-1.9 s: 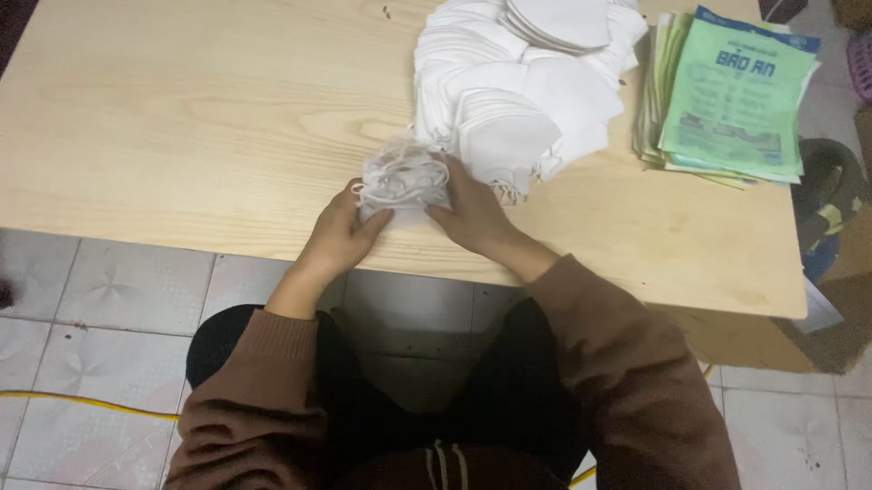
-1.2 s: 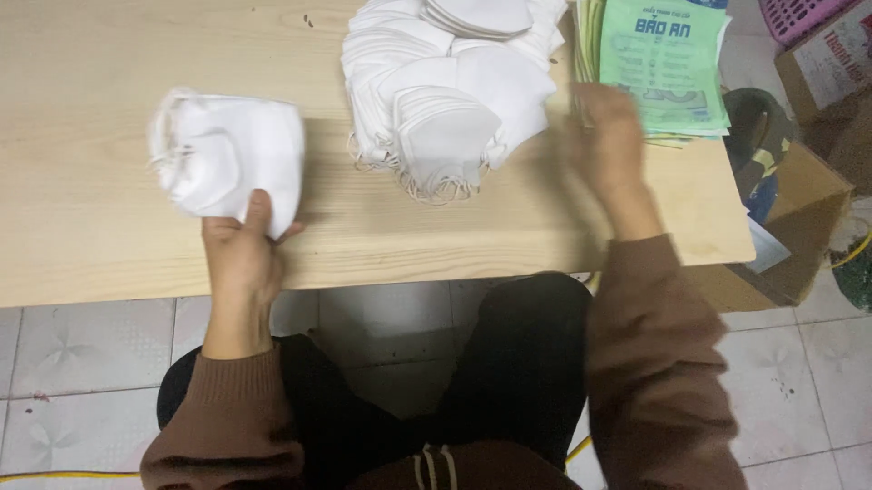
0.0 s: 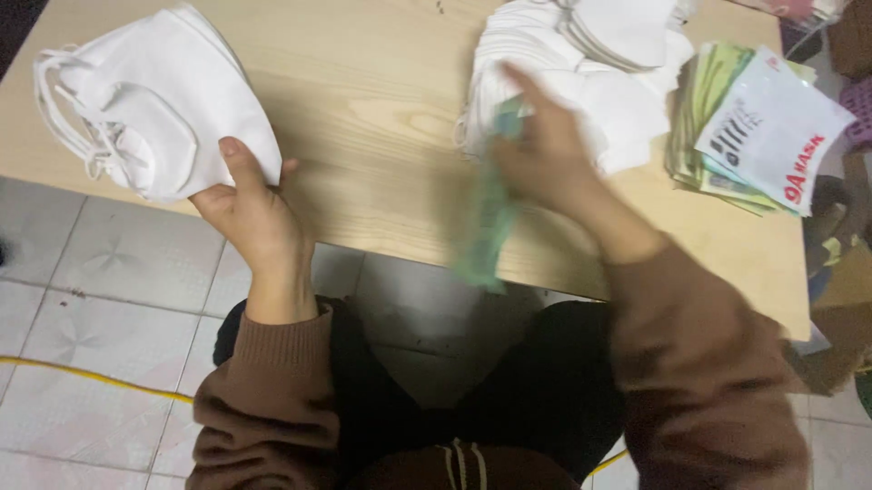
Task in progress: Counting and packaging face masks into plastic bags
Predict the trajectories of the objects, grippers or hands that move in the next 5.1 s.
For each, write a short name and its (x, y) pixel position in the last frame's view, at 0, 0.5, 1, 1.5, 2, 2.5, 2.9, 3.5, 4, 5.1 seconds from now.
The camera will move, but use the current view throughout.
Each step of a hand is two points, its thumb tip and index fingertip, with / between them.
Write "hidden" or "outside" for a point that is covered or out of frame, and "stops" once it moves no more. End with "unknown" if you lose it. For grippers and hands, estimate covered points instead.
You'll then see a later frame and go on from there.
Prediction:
stack of white face masks: (161, 106) (385, 121) (503, 179) (447, 195) (452, 194) hidden hidden hidden hidden hidden
green Bao An plastic bag: (490, 197) (377, 226) (358, 185) (348, 182) (366, 173) (415, 192) (445, 234) (470, 220) (469, 183) (309, 91)
left hand: (227, 143)/(189, 135) (391, 174)/(366, 131) (430, 250)/(408, 197) (404, 211)/(399, 188) (409, 195)/(408, 182) (477, 243)/(469, 220) (507, 273)/(501, 245) (419, 193)/(429, 200) (425, 177)/(427, 172) (259, 136)/(218, 108)
right hand: (503, 142)/(501, 71) (461, 119)/(438, 111) (509, 187)/(515, 152) (458, 206)/(459, 176) (452, 198)/(474, 158) (438, 207)/(447, 185) (467, 192)/(476, 171) (540, 177)/(545, 165) (507, 177)/(505, 157) (364, 101)/(374, 67)

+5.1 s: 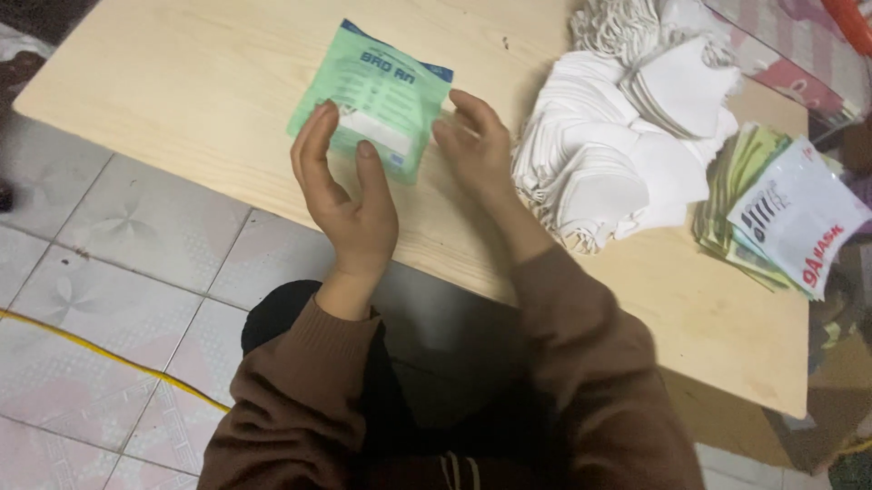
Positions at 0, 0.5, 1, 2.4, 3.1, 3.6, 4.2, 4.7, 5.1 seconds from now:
bunch of folded white face masks: hidden hidden hidden (549, 213) (547, 185) (554, 198) (557, 226) (560, 220) (555, 210)
white face mask: hidden hidden hidden (590, 213) (625, 185) (658, 179) (565, 228) hidden hidden
white face mask: hidden hidden hidden hidden hidden hidden hidden (612, 192) (664, 194)
left hand: (358, 147)/(331, 115) (509, 189)/(520, 170) (562, 186)/(576, 173) (539, 184)/(542, 175) (516, 167)/(527, 148) (526, 176)/(541, 173) (546, 182)/(562, 184) (540, 185)/(553, 184) (534, 179)/(546, 176)
right hand: (436, 123)/(450, 93) (617, 205)/(635, 176) (616, 201)/(622, 196) (615, 205)/(624, 197) (657, 188)/(669, 186) (724, 189)/(723, 187) (590, 210)/(591, 202) (619, 198)/(648, 166) (705, 189)/(716, 189)

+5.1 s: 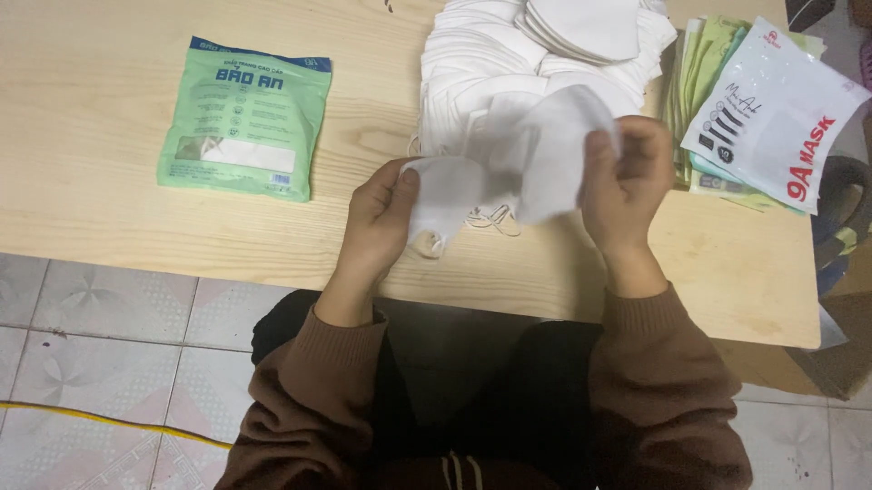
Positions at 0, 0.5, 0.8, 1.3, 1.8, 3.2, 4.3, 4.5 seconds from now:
bunch of folded white face masks: (443, 199) (460, 219) (461, 208) (463, 210) (446, 203) (395, 169) (428, 190) (388, 166)
white face mask: (561, 150) (468, 223) hidden hidden hidden hidden hidden hidden
white face mask: hidden (526, 131) (521, 131) (521, 135) (552, 160) hidden hidden hidden
left hand: (405, 171)/(426, 162) (434, 180)/(449, 168) (425, 181)/(442, 165) (429, 181)/(446, 168) (417, 176)/(435, 163) (345, 149)/(353, 128) (397, 170)/(405, 146) (337, 148)/(340, 129)
right hand: (603, 134)/(619, 129) (483, 190)/(482, 181) (525, 138)/(559, 95) (510, 151)/(553, 79) (591, 120)/(605, 114) (513, 182)/(520, 166) (503, 171)/(510, 143) (511, 176)/(515, 139)

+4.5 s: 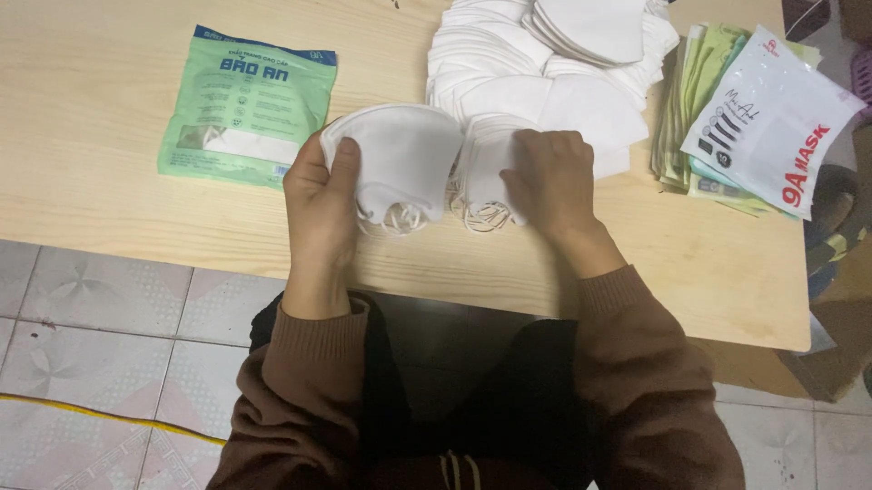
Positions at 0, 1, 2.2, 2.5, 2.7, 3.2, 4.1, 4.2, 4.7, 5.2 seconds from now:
bunch of folded white face masks: (395, 161) (454, 221) (409, 166) (431, 190) (456, 217) (435, 186) (419, 175) (428, 180) (458, 220) (387, 150)
white face mask: (501, 166) (485, 239) hidden hidden hidden hidden hidden hidden hidden hidden
white face mask: hidden hidden (519, 168) (513, 224) (473, 226) hidden hidden hidden hidden hidden
white face mask: hidden hidden hidden hidden hidden hidden (544, 146) (548, 168) (472, 226) hidden
left hand: (344, 140)/(348, 122) (436, 182)/(453, 169) (370, 149)/(371, 123) (413, 171)/(418, 141) (436, 178)/(449, 160) (405, 166)/(399, 129) (401, 169)/(407, 148) (408, 169)/(414, 153) (447, 185)/(455, 179) (327, 132)/(338, 120)
right hand: (514, 175)/(519, 138) (486, 212)/(483, 194) (526, 165)/(544, 152) (506, 201)/(518, 181) (478, 205)/(485, 191) (508, 164)/(503, 157) (558, 145)/(583, 133) (548, 166)/(574, 146) (471, 213)/(475, 191) (503, 170)/(511, 139)

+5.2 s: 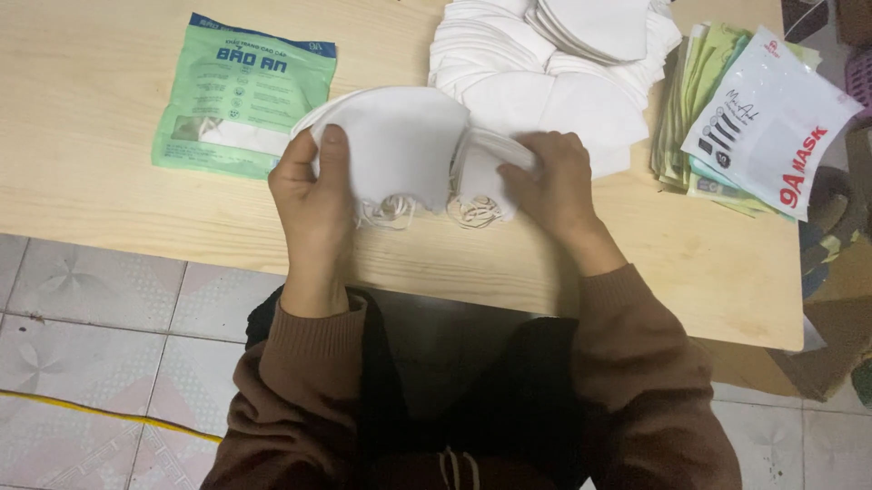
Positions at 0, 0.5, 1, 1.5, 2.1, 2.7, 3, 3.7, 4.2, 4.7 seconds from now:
bunch of folded white face masks: (391, 147) (475, 241) (488, 241) (474, 217) (479, 221) (471, 213) (470, 210) (472, 207) (478, 212) (481, 211)
white face mask: (493, 167) (552, 142) (542, 159) (584, 136) (493, 215) hidden hidden hidden hidden hidden
white face mask: hidden hidden hidden hidden (556, 139) (538, 159) (538, 158) (558, 156) (487, 207) hidden
left hand: (331, 128)/(342, 116) (471, 199)/(463, 192) (472, 197)/(475, 196) (451, 185)/(460, 170) (456, 181)/(467, 175) (447, 176)/(461, 168) (443, 173)/(454, 160) (439, 171)/(452, 160) (438, 171)/(456, 165) (445, 175)/(459, 165)
right hand: (506, 170)/(514, 138) (571, 147)/(595, 109) (556, 157)/(569, 139) (603, 130)/(651, 111) (498, 196)/(501, 177) (562, 159)/(582, 134) (557, 158)/(571, 133) (589, 140)/(599, 129) (501, 179)/(503, 172) (550, 151)/(564, 124)

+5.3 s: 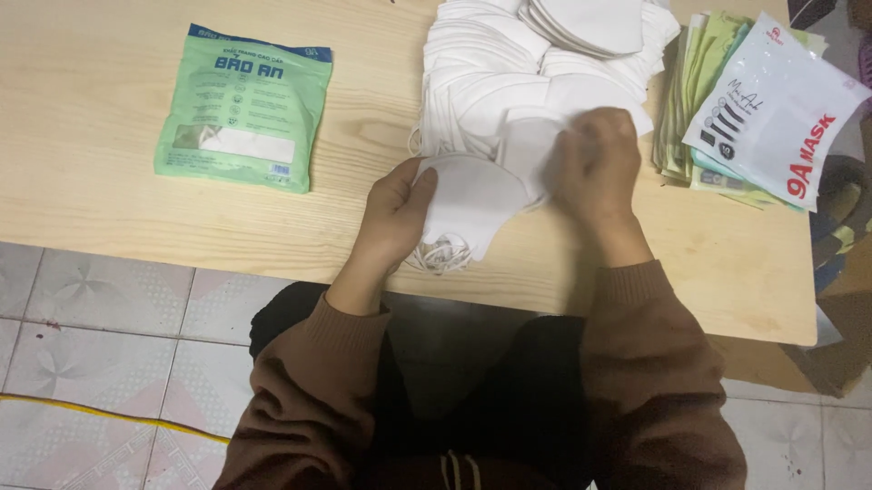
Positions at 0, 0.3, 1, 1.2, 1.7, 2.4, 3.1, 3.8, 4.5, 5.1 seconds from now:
white face mask: (534, 150) (566, 133) (481, 208) hidden hidden hidden hidden hidden hidden hidden
white face mask: hidden hidden hidden (529, 143) (564, 116) (479, 207) hidden hidden hidden hidden
white face mask: hidden hidden hidden hidden hidden (591, 120) (579, 124) (483, 193) hidden hidden
left hand: (429, 170)/(445, 161) (427, 169)/(443, 162) (441, 174)/(451, 163) (437, 175)/(447, 160) (432, 174)/(442, 160) (442, 173)/(451, 160) (439, 176)/(448, 160) (428, 165)/(442, 151) (437, 192)/(440, 140) (434, 191)/(457, 184)
right hand: (573, 132)/(575, 128) (604, 116)/(616, 113) (498, 174)/(497, 167) (541, 146)/(554, 119) (610, 117)/(617, 117) (496, 186)/(498, 176) (607, 123)/(629, 96) (512, 163)/(516, 158) (536, 141)/(554, 101) (554, 107)/(564, 109)

